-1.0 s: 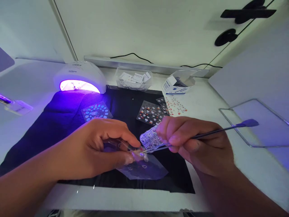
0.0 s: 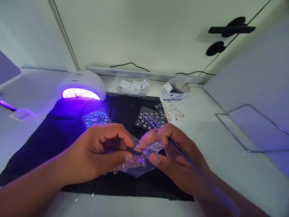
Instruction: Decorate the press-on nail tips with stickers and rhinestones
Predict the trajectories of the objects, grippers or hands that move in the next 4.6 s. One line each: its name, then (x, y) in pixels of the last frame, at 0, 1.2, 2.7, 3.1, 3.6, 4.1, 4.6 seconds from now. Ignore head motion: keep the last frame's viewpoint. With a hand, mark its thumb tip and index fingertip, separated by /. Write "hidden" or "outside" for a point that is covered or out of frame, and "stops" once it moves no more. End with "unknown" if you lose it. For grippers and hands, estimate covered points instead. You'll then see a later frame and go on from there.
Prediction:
long metal tweezers: (183, 154) (176, 157) (210, 126) (231, 148) (202, 154) (198, 154) (196, 154)
clear sticker sheet with outline designs: (133, 157) (135, 142) (144, 127) stops
left hand: (134, 156)/(132, 154) (133, 147)/(137, 148) (120, 141)/(125, 134) (123, 159)/(132, 145) (127, 164)/(134, 152) (126, 165)/(131, 157) (133, 164)/(134, 155)
right hand: (145, 150)/(164, 151) (145, 154)/(165, 181) (209, 111)/(174, 105) (235, 146)/(190, 134) (214, 164)/(169, 152) (203, 160)/(166, 151) (202, 158)/(166, 153)

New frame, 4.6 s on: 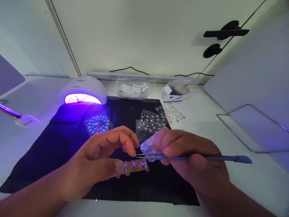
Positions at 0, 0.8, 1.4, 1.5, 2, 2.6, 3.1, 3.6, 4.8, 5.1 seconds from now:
long metal tweezers: (194, 157) (186, 151) (215, 209) (194, 191) (158, 165) (154, 167) (154, 167) (154, 168) (153, 165) (154, 165)
left hand: (135, 168)/(135, 160) (127, 163)/(133, 156) (110, 147)/(113, 141) (113, 158)/(117, 152) (115, 174)/(109, 169) (115, 176)/(109, 173) (114, 171)/(110, 172) stops
right hand: (199, 161)/(165, 156) (182, 143)/(170, 147) (172, 181)/(168, 185) (165, 174)/(161, 175) (145, 162)/(140, 161) (140, 162)/(135, 161) (140, 161)/(137, 163) (140, 163)/(135, 162) (139, 161)/(136, 162) (140, 160)/(135, 159)

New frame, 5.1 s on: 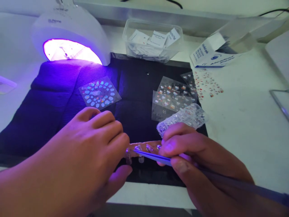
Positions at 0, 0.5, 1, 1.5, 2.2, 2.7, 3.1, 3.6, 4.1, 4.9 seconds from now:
long metal tweezers: (208, 174) (204, 176) (204, 176) (203, 176) (203, 172) (201, 170) (201, 171) (202, 172) (213, 162) (244, 158)
left hand: (128, 156)/(122, 156) (129, 158)/(121, 156) (128, 158)/(122, 156) (129, 158)/(122, 155) (128, 155)/(121, 156) (125, 153)/(123, 149) (122, 157)/(125, 151) (122, 156)/(115, 169) (122, 148)/(129, 161) (124, 144)/(134, 162)
right hand: (169, 154)/(166, 156) (172, 158)/(169, 160) (170, 155)/(166, 159) (170, 158)/(168, 162) (165, 150)/(163, 154) (165, 151)/(163, 157) (164, 151)/(162, 155) (164, 148)/(161, 151) (190, 146)/(190, 150) (215, 131)/(214, 135)

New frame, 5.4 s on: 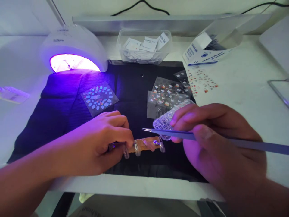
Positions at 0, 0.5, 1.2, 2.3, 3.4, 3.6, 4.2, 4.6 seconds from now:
long metal tweezers: (214, 139) (228, 138) (244, 132) (260, 134) hidden hidden (214, 179) (212, 181)
left hand: (123, 144)/(129, 155) (112, 122)/(112, 127) (103, 107)/(111, 105) (91, 101)/(116, 93) (134, 141)/(141, 153) (139, 145)/(157, 152) (126, 210)/(158, 166) unknown
right hand: (186, 122)/(188, 124) (190, 116)/(189, 119) (202, 110)/(198, 111) (218, 117)/(200, 116) unknown

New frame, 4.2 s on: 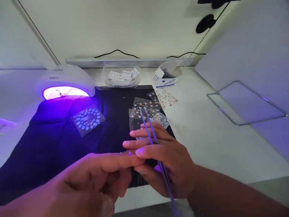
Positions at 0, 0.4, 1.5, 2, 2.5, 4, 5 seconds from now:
long metal tweezers: (159, 160) (159, 163) (172, 156) (198, 136) (196, 113) (204, 111) (203, 150)
clear sticker sheet with outline designs: (139, 120) (139, 120) (139, 120) (139, 120) (139, 120) (133, 118) (119, 110)
left hand: (109, 199)/(129, 160) (120, 204)/(141, 158) (85, 123)/(86, 129) (86, 107)/(86, 96) (95, 113)/(93, 102) (132, 110)/(131, 105) (120, 132)/(107, 132)
right hand: (132, 161)/(136, 159) (137, 161)/(138, 166) (148, 155)/(147, 157) (219, 127)/(174, 111) (176, 102)/(178, 97) (189, 100)/(185, 91) (180, 153)/(165, 141)

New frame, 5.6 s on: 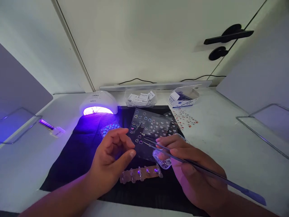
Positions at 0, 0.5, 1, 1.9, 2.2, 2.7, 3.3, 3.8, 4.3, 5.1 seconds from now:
long metal tweezers: (199, 167) (195, 167) (198, 159) (201, 158) (198, 169) (199, 172) (196, 174) (194, 174) stops
clear sticker sheet with outline designs: (148, 134) (150, 141) (153, 148) (143, 139) (144, 135) (146, 140) stops
left hand: (133, 152)/(127, 131) (134, 153)/(130, 132) (142, 169)/(145, 149) (131, 152)/(134, 143) (134, 156)/(134, 145) (143, 167)/(139, 147) (141, 167)/(141, 149) (139, 171)/(140, 149) (139, 171)/(139, 149) (138, 168)/(140, 147)
right hand: (183, 164)/(174, 152) (179, 166)/(167, 153) (187, 159)/(175, 147) (193, 158)/(177, 150) (182, 170)/(167, 160) (184, 173)/(168, 163) (183, 177)/(166, 169) (183, 179)/(168, 170) (184, 178)/(168, 170) (183, 178)/(166, 170)

